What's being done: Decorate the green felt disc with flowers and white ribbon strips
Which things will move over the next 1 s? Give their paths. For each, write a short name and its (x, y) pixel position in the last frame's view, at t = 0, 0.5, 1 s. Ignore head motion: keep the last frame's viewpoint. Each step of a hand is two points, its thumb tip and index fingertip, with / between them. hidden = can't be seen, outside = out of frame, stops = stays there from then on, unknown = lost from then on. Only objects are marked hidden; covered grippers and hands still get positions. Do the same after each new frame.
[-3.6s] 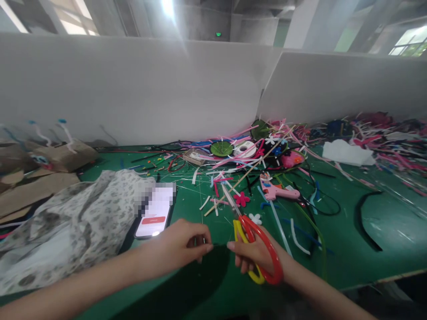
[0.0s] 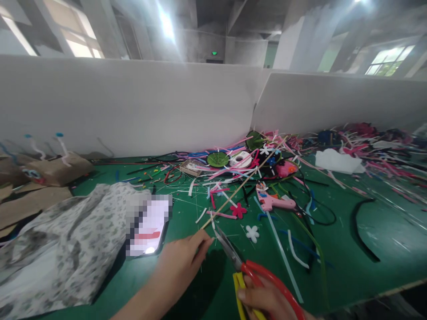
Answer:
thin pale wire strand: (213, 239) (215, 248) (202, 241)
left hand: (210, 241)/(207, 250) (212, 256)/(212, 264) (201, 249)/(200, 257)
right hand: (237, 290)/(246, 298) (238, 299)/outside (242, 273)/(267, 318)

